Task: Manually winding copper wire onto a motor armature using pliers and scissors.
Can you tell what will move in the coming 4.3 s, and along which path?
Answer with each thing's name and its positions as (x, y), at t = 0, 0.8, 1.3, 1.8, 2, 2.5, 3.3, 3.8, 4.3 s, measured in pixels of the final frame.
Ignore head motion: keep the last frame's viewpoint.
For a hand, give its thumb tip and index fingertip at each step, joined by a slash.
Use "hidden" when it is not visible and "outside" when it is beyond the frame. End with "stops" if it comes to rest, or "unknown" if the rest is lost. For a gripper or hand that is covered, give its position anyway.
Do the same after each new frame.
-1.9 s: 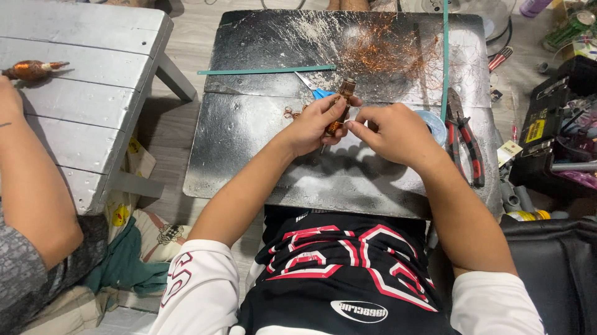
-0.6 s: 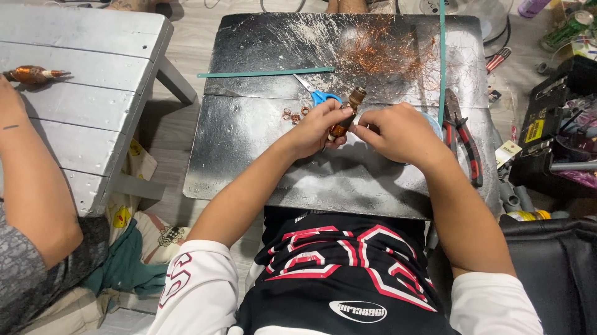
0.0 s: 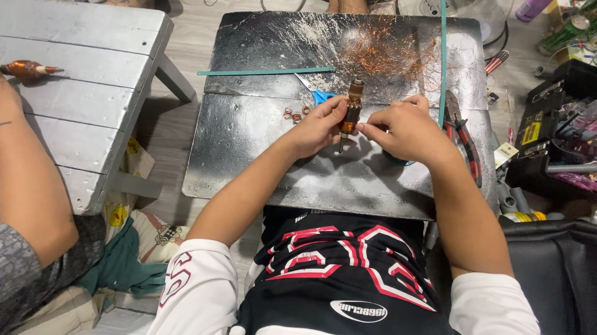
blue spool of copper wire: (403, 149) (399, 149) (399, 148) (399, 148) (399, 148) (395, 148) (386, 146) stops
left hand: (345, 102)/(354, 99) (354, 118)/(358, 105) (352, 116)/(359, 108) (350, 111)/(364, 103) (349, 110)/(365, 107) (344, 102)/(361, 102) (354, 127)/(359, 110) (352, 110)/(352, 98) (348, 109)/(357, 102)
right hand: (364, 126)/(373, 139) (366, 126)/(376, 137) (372, 130)/(377, 140) (371, 130)/(379, 141) (367, 132)/(380, 143) (359, 131)/(377, 139) (361, 135)/(368, 131) (363, 127)/(370, 128) (361, 125)/(370, 124)

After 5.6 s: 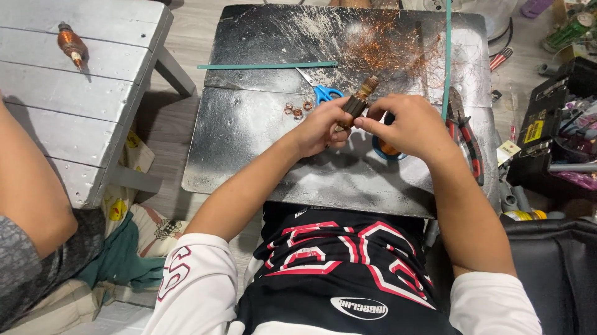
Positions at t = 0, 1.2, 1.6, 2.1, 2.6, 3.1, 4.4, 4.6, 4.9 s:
left hand: (348, 118)/(365, 102) (343, 114)/(360, 93) (341, 112)/(358, 91) (344, 108)/(359, 97) (348, 100)/(359, 96) (346, 99)/(357, 100) (349, 97)/(359, 88) (348, 95)/(360, 90) (342, 92)/(359, 90)
right hand: (360, 122)/(371, 122) (360, 119)/(358, 115) (359, 122)/(358, 117) (358, 124)/(360, 121) (359, 124)/(360, 122) (360, 124)/(379, 116) (365, 124)/(371, 120) stops

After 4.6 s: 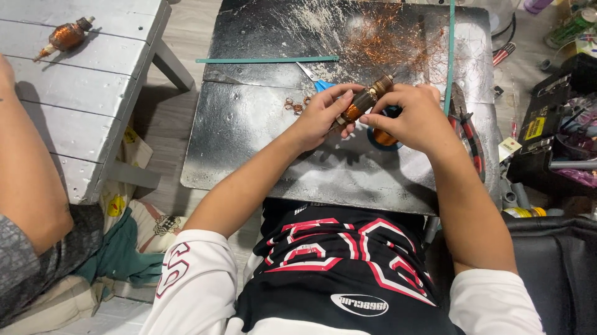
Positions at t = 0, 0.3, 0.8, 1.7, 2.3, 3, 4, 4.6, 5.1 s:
copper-wound motor armature: (362, 102) (361, 102) (360, 100) (359, 99) (357, 100) (352, 91) stops
left hand: (350, 90)/(362, 85) (344, 87)/(361, 85) (346, 101)/(363, 83) (343, 101)/(362, 79) (343, 96)/(358, 86) (338, 96)/(350, 74) (334, 95)/(357, 76) (337, 96)/(356, 75) (341, 91)/(352, 74)

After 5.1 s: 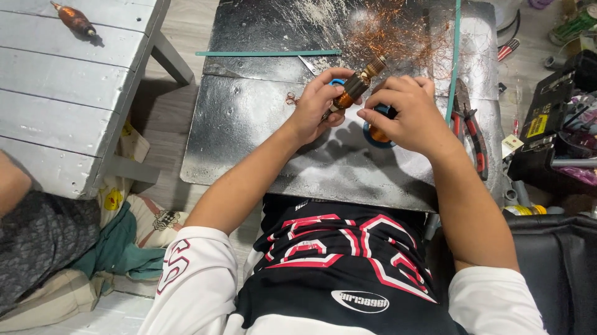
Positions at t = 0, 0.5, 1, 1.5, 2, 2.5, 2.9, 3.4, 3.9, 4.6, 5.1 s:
left hand: (342, 86)/(353, 70) (338, 88)/(351, 72) (351, 81)/(356, 80) (351, 83)/(356, 91) (350, 80)/(360, 87) (352, 91)/(362, 86) (347, 92)/(361, 83) (344, 87)/(360, 77) (342, 82)/(354, 83) (348, 89)/(352, 94) (348, 84)/(351, 95)

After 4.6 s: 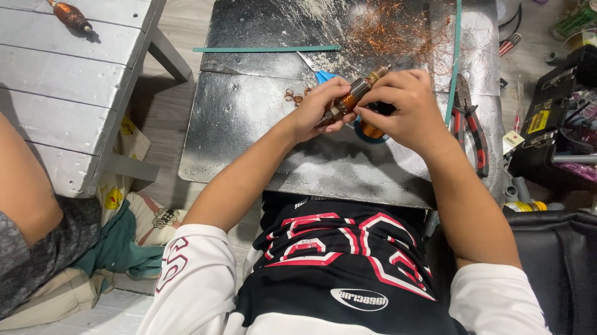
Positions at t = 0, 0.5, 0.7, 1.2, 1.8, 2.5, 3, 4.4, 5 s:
copper-wound motor armature: (354, 94) (354, 94) (351, 92) (350, 91) (350, 91) (349, 90) (347, 91) (342, 85) (343, 86)
left hand: (347, 85)/(352, 90) (347, 80)/(350, 91) (345, 80)/(348, 90) (343, 79)/(344, 88) (349, 87)/(346, 91) (344, 89)/(346, 87) (344, 91)/(348, 89) (337, 86)/(349, 75) (332, 82)/(354, 75)
right hand: (358, 109)/(363, 106) (355, 108)/(365, 106) (357, 109)/(360, 103) (357, 107)/(359, 105) (356, 107)/(359, 104) (356, 108)/(359, 103) (357, 108)/(359, 104) (353, 109)/(350, 106) (354, 106)/(358, 103)

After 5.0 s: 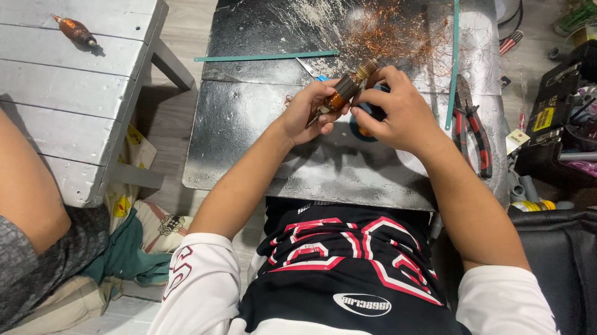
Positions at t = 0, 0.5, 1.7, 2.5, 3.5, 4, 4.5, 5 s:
left hand: (332, 87)/(354, 79) (338, 84)/(350, 94) (336, 86)/(351, 80) (342, 87)/(339, 85) (339, 87)/(353, 84) (348, 104)/(351, 86) (345, 91)/(353, 82) (336, 82)/(346, 78)
right hand: (354, 110)/(359, 107) (358, 110)/(354, 108) (355, 103)/(356, 104) (351, 102)/(357, 103) (352, 106)/(359, 106) (350, 111)/(367, 110) (351, 107)/(371, 109) (357, 102)/(369, 105)

